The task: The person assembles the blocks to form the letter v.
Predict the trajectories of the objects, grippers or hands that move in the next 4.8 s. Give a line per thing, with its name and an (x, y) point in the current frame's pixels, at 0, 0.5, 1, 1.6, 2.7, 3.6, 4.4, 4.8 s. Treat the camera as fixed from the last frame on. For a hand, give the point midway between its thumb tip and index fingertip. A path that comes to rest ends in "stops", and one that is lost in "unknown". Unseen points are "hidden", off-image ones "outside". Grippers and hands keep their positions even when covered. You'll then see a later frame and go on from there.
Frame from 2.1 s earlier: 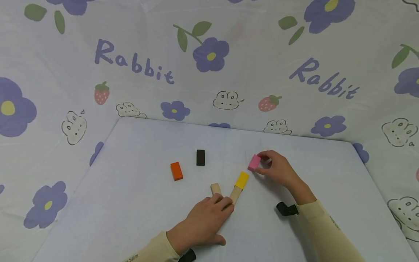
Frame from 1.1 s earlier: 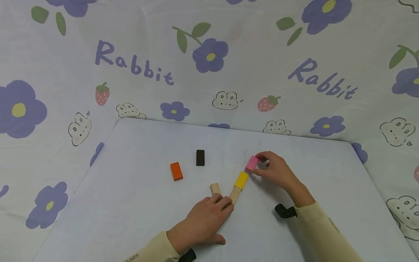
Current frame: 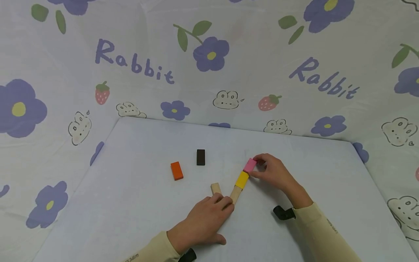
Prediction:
left hand: (232, 217) (232, 217) (232, 217) (232, 218) (239, 202) (188, 163) stops
right hand: (251, 163) (251, 164) (250, 163) (252, 162) (259, 165) (254, 177) (243, 189) (236, 194)

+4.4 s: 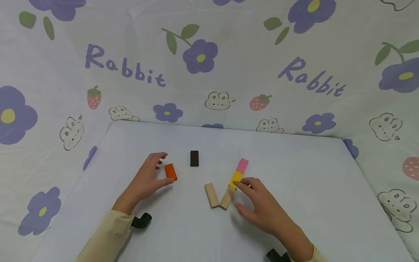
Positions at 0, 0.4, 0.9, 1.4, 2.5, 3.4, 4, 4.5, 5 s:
left hand: (178, 164) (178, 165) (180, 167) (179, 168) (179, 170) (179, 169) (180, 170) (183, 169) (187, 169)
right hand: (236, 188) (229, 194) (223, 202) stops

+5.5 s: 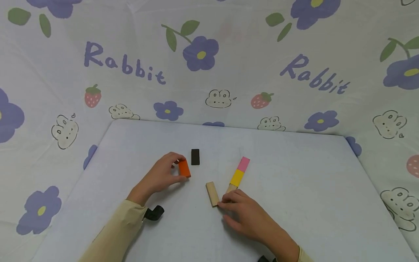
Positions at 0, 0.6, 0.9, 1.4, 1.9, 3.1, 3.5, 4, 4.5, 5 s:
orange block: (185, 169) (189, 169) (192, 169) (195, 170) (198, 169) (205, 172) (206, 173) stops
left hand: (192, 166) (196, 166) (199, 166) (201, 166) (205, 165) (211, 168) stops

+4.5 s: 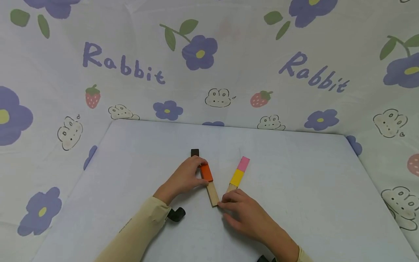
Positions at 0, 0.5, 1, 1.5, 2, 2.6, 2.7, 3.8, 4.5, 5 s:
left hand: (212, 170) (212, 170) (212, 170) (211, 170) (211, 169) (206, 162) (204, 160) (200, 152) stops

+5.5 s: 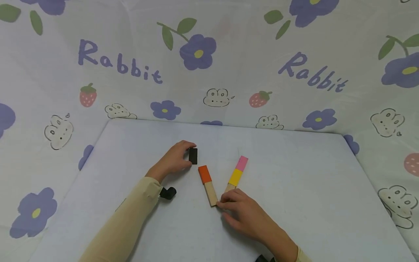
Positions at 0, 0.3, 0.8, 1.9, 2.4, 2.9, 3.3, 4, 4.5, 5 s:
left hand: (198, 152) (198, 152) (200, 153) (203, 155) (205, 156) stops

